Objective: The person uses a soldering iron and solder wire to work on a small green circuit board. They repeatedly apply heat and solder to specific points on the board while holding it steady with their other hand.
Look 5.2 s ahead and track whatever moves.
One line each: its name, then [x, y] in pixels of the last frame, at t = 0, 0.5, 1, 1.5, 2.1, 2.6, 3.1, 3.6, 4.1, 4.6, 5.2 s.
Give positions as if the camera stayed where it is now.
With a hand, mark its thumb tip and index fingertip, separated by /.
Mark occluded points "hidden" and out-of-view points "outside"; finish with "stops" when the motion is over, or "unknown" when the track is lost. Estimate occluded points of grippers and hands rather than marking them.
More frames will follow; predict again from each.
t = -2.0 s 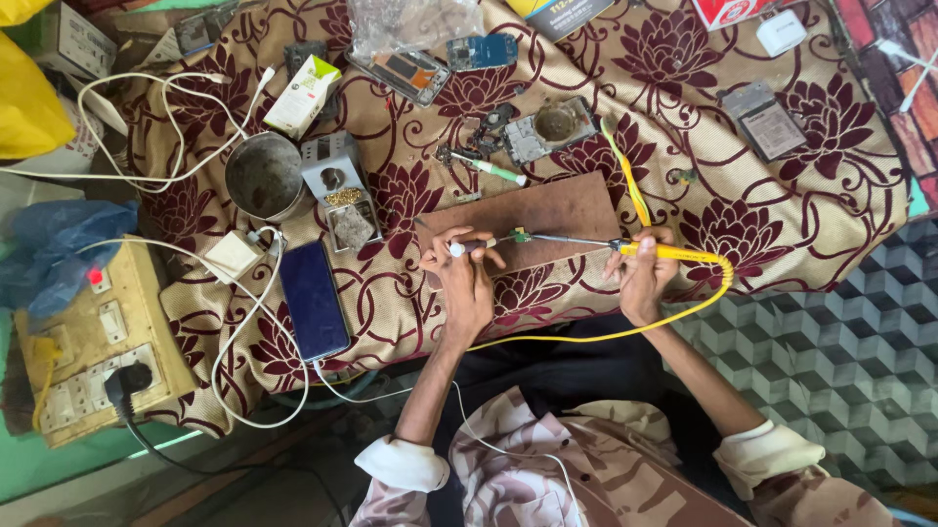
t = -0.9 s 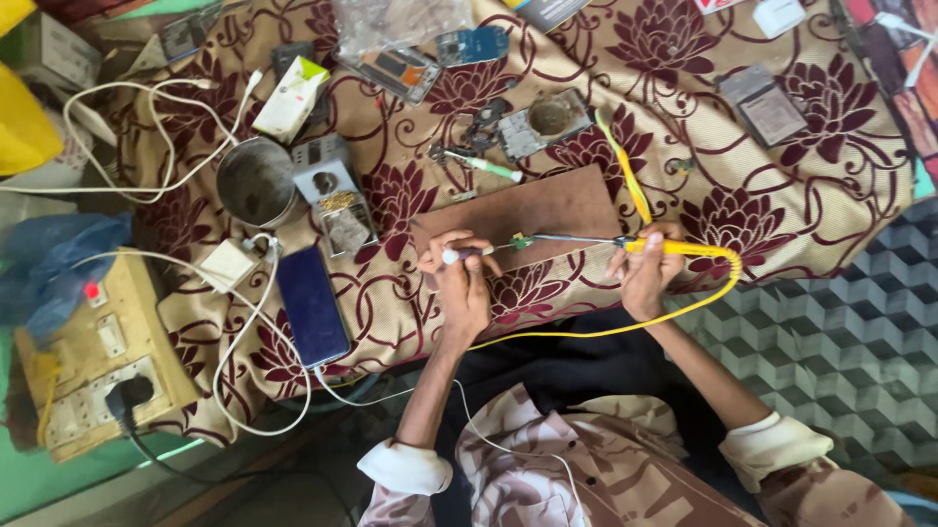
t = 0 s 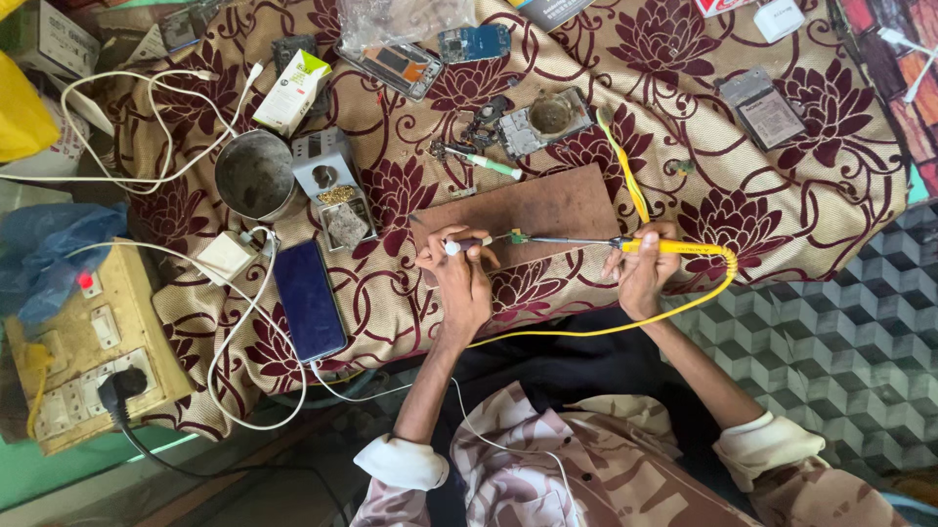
yellow soldering iron: [633, 244] [627, 250] [625, 249] [627, 248] [629, 245] [628, 245] [632, 244] [631, 247] [627, 231] [603, 237] [648, 228]
left hand: [476, 253]/[490, 254] [463, 246]/[472, 242] [464, 252]/[470, 243] [471, 261]/[475, 243] [473, 257]/[476, 243] [473, 259]/[476, 240] [475, 255]/[479, 240] [478, 254]/[481, 237] [482, 251]/[487, 238] [485, 253]/[487, 237] [479, 254]/[479, 240]
right hand: [651, 236]/[640, 238] [641, 236]/[639, 243] [640, 237]/[638, 244] [643, 238]/[638, 242] [648, 236]/[637, 238] [645, 239]/[637, 239] [653, 233]/[641, 235] [646, 237]/[643, 240] [629, 219]/[638, 229] [592, 230]/[608, 237] [675, 220]/[666, 222]

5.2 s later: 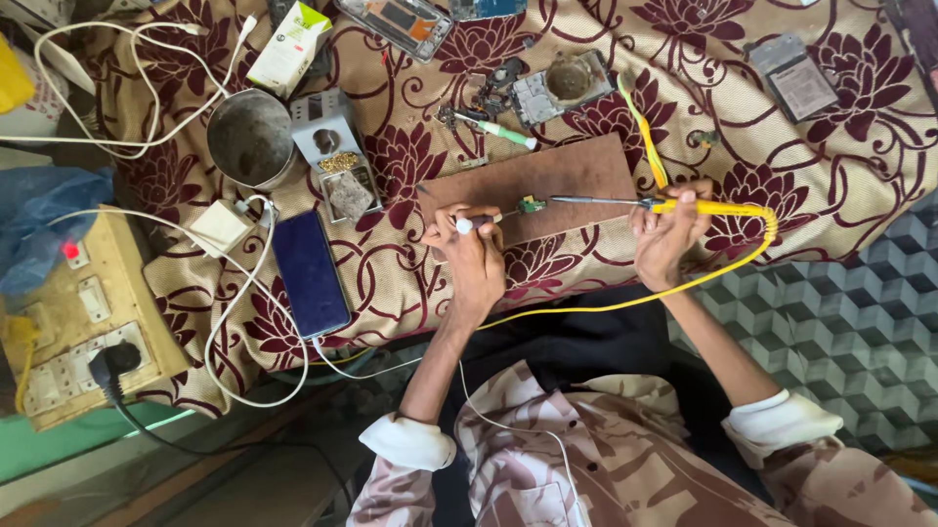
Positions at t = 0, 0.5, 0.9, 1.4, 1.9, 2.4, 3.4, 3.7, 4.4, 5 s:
yellow soldering iron: [663, 205] [646, 215] [641, 211] [644, 215] [647, 217] [650, 211] stops
right hand: [691, 197]/[681, 200] [672, 203]/[664, 206] [662, 199]/[657, 202] [665, 200]/[661, 206] [671, 205]/[664, 211] [679, 200]/[667, 202] [674, 194]/[664, 204] [670, 193]/[664, 204] [679, 196]/[670, 205] [669, 192]/[660, 201]

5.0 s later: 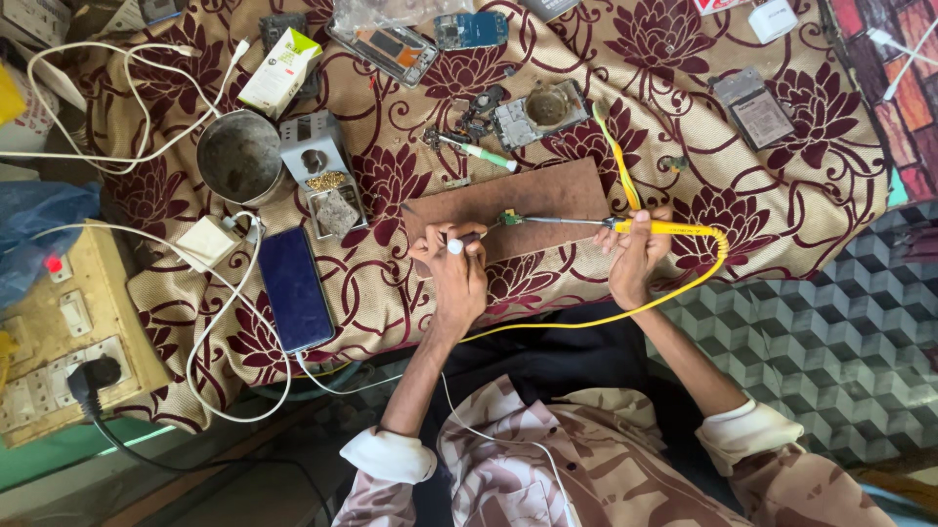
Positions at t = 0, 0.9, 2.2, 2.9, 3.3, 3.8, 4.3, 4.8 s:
yellow soldering iron: [624, 225] [626, 226] [623, 229] [611, 103] [624, 102] [620, 105] [652, 189] [622, 220]
right hand: [644, 213]/[635, 221] [649, 214]/[640, 223] [637, 217]/[642, 226] [610, 92]/[610, 105] [628, 83]/[634, 105] [616, 91]/[618, 103] [688, 182]/[661, 178] [641, 211]/[626, 214]

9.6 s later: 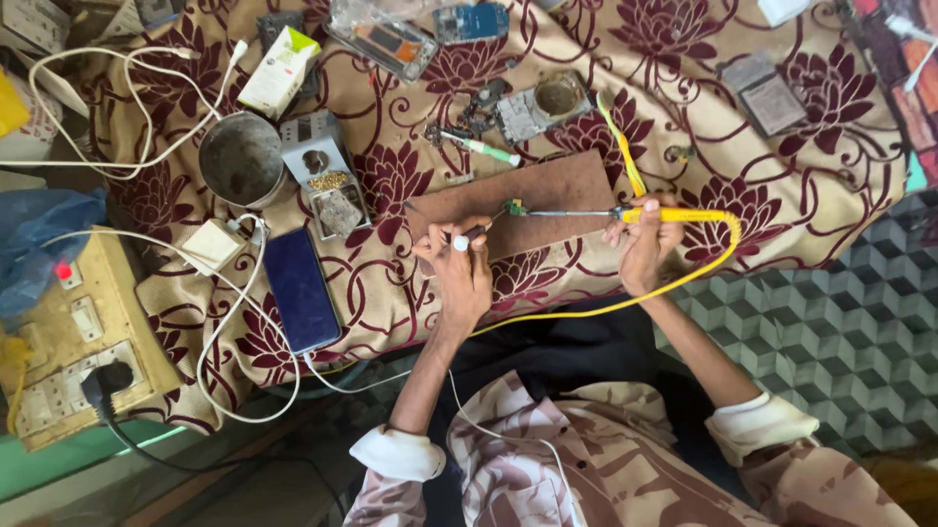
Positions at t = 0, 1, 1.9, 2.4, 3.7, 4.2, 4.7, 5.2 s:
right hand: [654, 202]/[635, 207] [656, 200]/[639, 206] [657, 204]/[640, 206] [649, 199]/[631, 204] [641, 205]/[635, 214] [649, 206]/[640, 209] [643, 202]/[632, 207] [632, 208]/[629, 216]

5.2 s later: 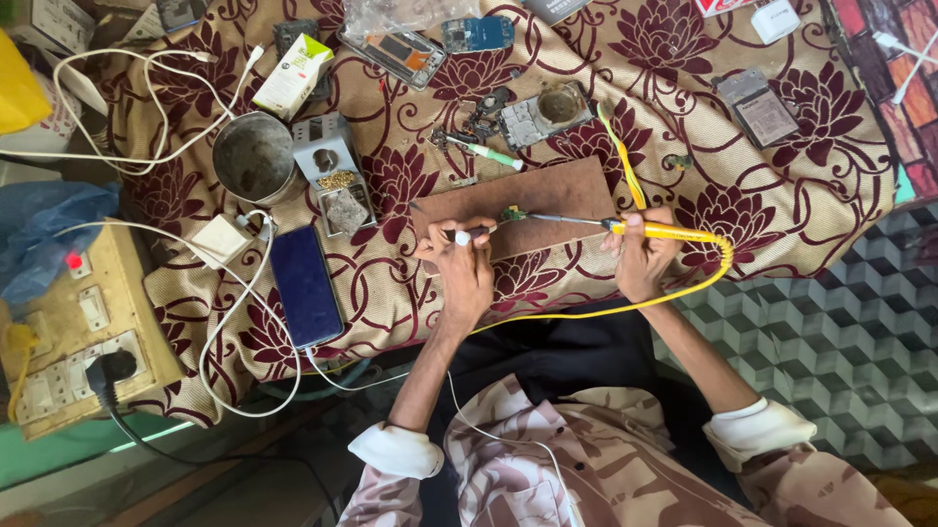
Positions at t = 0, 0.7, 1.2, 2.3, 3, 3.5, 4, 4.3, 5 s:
yellow soldering iron: [621, 227] [595, 205] [585, 189] [630, 225] stops
right hand: [631, 216]/[628, 225] [586, 196]/[601, 213] [567, 176]/[588, 202] [655, 216]/[645, 215] [647, 217]/[641, 219] stops

